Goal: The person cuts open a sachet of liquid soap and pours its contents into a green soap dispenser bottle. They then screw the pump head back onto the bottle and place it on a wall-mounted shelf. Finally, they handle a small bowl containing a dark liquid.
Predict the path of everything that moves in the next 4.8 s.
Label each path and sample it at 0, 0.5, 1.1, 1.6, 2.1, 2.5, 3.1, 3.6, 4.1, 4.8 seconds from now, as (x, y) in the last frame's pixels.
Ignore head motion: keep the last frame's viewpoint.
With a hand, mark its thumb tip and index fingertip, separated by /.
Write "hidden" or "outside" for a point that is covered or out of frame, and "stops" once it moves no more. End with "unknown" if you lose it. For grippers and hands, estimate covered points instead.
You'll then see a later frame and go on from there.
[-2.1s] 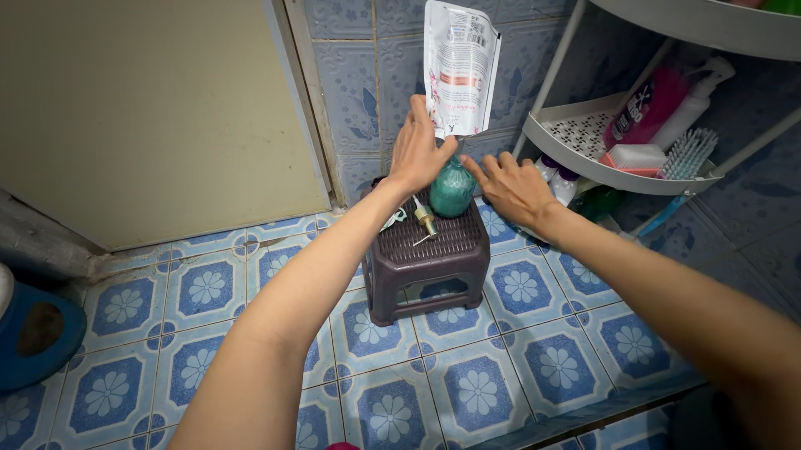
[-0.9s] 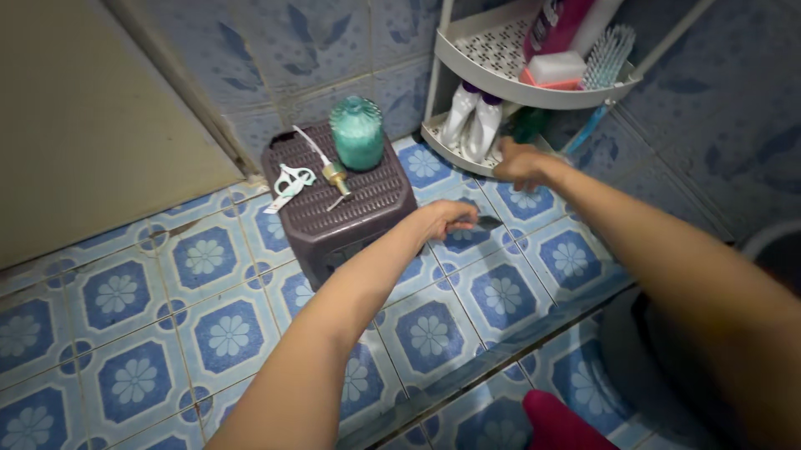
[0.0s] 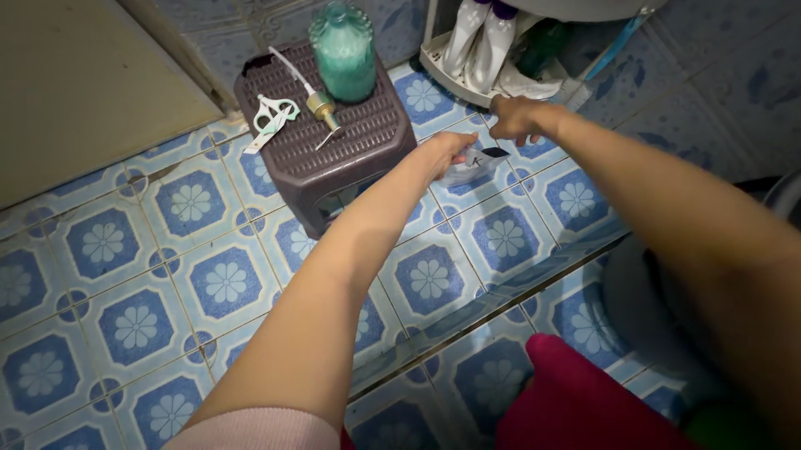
white soap refill pouch: (473, 167) (468, 162) (470, 150) stops
green soap dispenser bottle: (344, 55) (344, 55) (344, 55) (344, 55) (344, 55) (344, 55) (344, 55) (344, 55) (345, 33) (342, 30)
gold pump head with white tube: (322, 109) (322, 109) (322, 109) (322, 109) (304, 69) (307, 54) outside outside outside hidden
small triangular pouch corner: hidden hidden (428, 89) (399, 106) (381, 103) stops
left hand: (477, 137)/(468, 150) (472, 130)/(471, 128) (429, 96)/(424, 70) (361, 103)/(353, 101) (348, 84)/(303, 70) (344, 67)/(293, 56) outside outside (376, 40)/outside (381, 37)/outside
right hand: (495, 136)/(496, 111) (481, 98)/(484, 68) (437, 91)/(441, 66) (411, 95)/(419, 61) (399, 93)/(418, 41) (403, 68)/(424, 11) outside outside outside outside

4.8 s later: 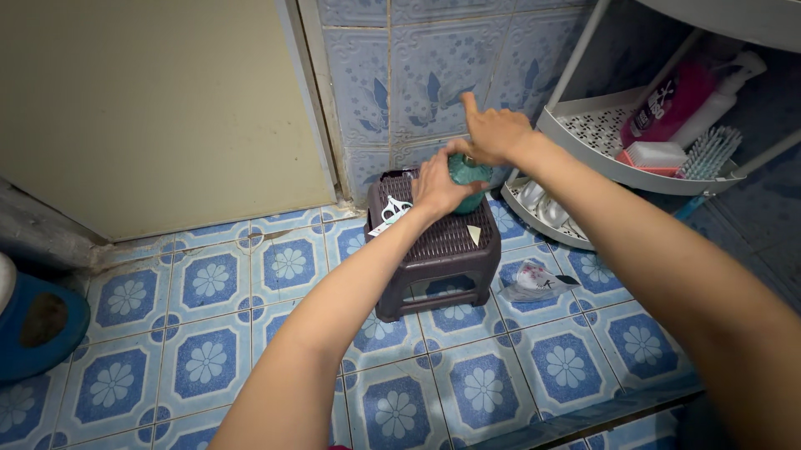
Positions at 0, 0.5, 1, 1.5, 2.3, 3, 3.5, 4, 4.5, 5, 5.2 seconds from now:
green soap dispenser bottle: (468, 183) (470, 184) (469, 180) (492, 173) outside hidden hidden outside outside outside outside
gold pump head with white tube: hidden hidden (472, 149) (505, 112) outside hidden hidden hidden hidden hidden hidden
left hand: (486, 188)/(455, 150) (487, 195)/(454, 151) (487, 190)/(451, 152) (516, 171)/(472, 120) (608, 40)/outside unknown
right hand: (461, 152)/(468, 101) (471, 174)/(457, 112) (460, 131)/(489, 88) (478, 124)/(521, 73) outside unknown

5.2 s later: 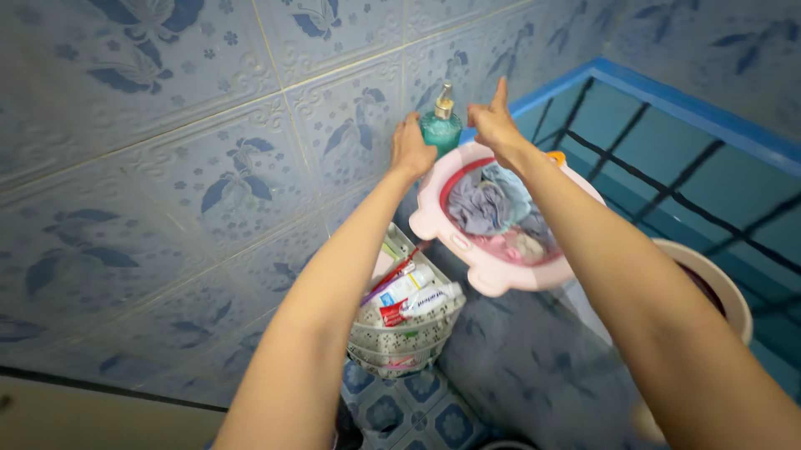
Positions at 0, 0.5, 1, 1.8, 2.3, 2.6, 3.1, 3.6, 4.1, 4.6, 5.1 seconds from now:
green soap dispenser bottle: (441, 132) (459, 132) (459, 132) hidden hidden hidden hidden hidden hidden hidden hidden
cream and purple water dipper: (701, 290) (701, 290) (701, 376) outside outside outside outside outside outside outside outside
left hand: (429, 146)/(416, 112) (519, 283)/(525, 250) (586, 390)/(577, 361) outside outside outside outside outside outside outside outside
right hand: (471, 119)/(506, 81) (600, 302)/(735, 260) (666, 402)/(751, 398) outside outside outside outside outside outside outside outside

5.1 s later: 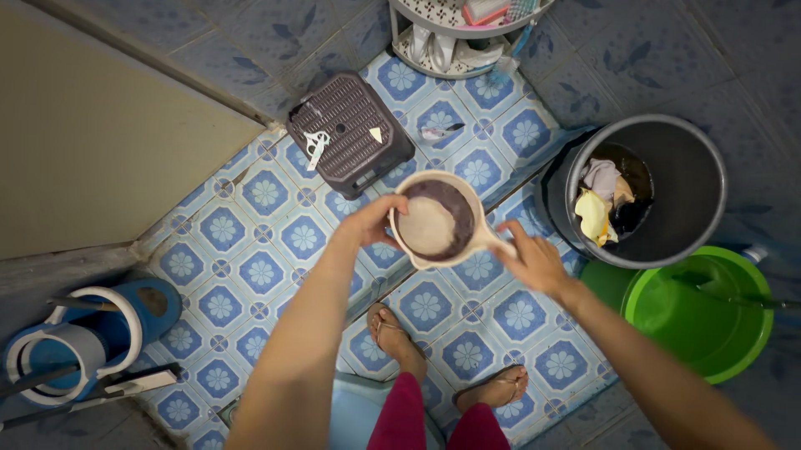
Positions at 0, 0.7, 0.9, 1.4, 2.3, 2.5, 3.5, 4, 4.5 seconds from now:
cream and purple water dipper: (436, 220) (406, 219) (407, 223) (427, 203) (455, 160) (454, 164) (451, 174) (452, 173) (459, 170)
left hand: (407, 209)/(417, 204) (379, 208)/(391, 193) (380, 210)/(393, 194) (401, 192)/(409, 180) (433, 150)/(437, 150) (432, 152)/(435, 152) (433, 157)/(434, 165) (435, 158)/(436, 163) (443, 154)/(444, 163)
right hand: (499, 249)/(505, 232) (449, 185)/(439, 194) (445, 199)/(440, 205) (451, 173)/(445, 182) (479, 139)/(480, 142) (483, 143)/(481, 144) (472, 153)/(463, 157) (482, 164)/(492, 162) (477, 149)/(469, 154)

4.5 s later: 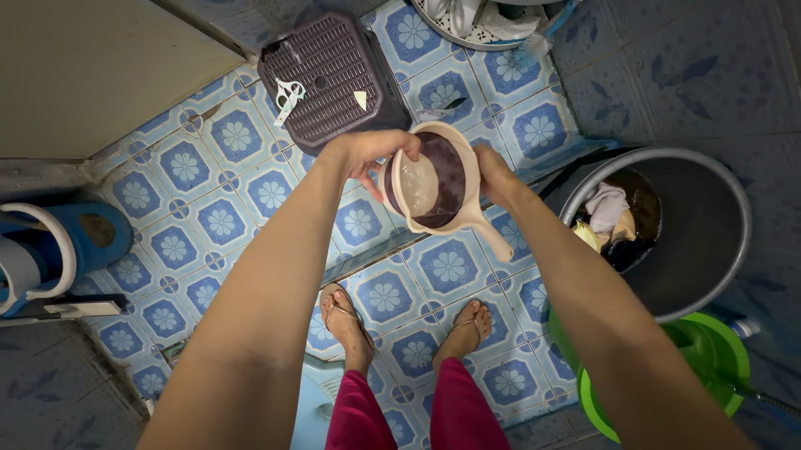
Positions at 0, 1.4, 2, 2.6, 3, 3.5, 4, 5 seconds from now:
cream and purple water dipper: (432, 177) (459, 159) (456, 156) (427, 166) (416, 146) (445, 134) (456, 119) hidden
left hand: (416, 157)/(419, 163) (425, 169)/(432, 161) (399, 158)/(418, 163) (427, 179)/(395, 136) (454, 179)/(402, 124) (481, 177)/(436, 105) (480, 130)/(418, 83) unknown
right hand: (465, 150)/(455, 154) (498, 177)/(518, 162) (509, 156)/(527, 172) (461, 152)/(454, 160) (459, 143)/(449, 144) (455, 155)/(456, 153) (499, 166)/(506, 165) unknown

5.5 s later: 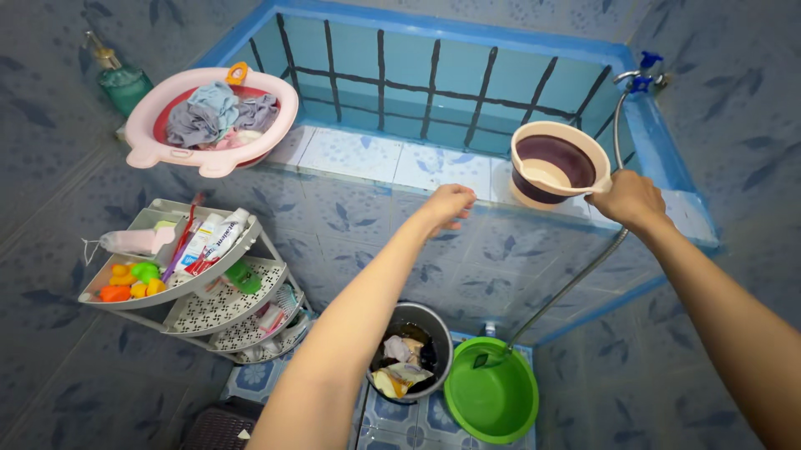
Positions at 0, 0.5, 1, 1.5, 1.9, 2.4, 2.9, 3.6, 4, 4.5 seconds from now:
cream and purple water dipper: (556, 164) (545, 186) (527, 184) (487, 183) (487, 183) hidden hidden hidden hidden hidden
pale pink bottle-shaped item with white loop: (131, 241) (131, 241) (131, 241) (131, 241) (131, 241) (131, 241) (131, 241) (128, 264) (97, 265) (97, 265)
left hand: (472, 197)/(474, 197) (466, 218)/(462, 207) (424, 230)/(433, 236) (229, 284)/(237, 292) (138, 360)/(142, 341) (132, 327)/(131, 317) (104, 285)/(91, 265) (96, 239)/(94, 238) (145, 267)/(142, 248) (142, 291)/(139, 271)
right hand: (585, 197)/(606, 191) (568, 221)/(584, 212) (518, 213)/(530, 176) (324, 242)/(323, 246) (232, 324)/(221, 333) (226, 273)/(219, 267) (224, 244)/(213, 236) (211, 243)/(203, 239) stops

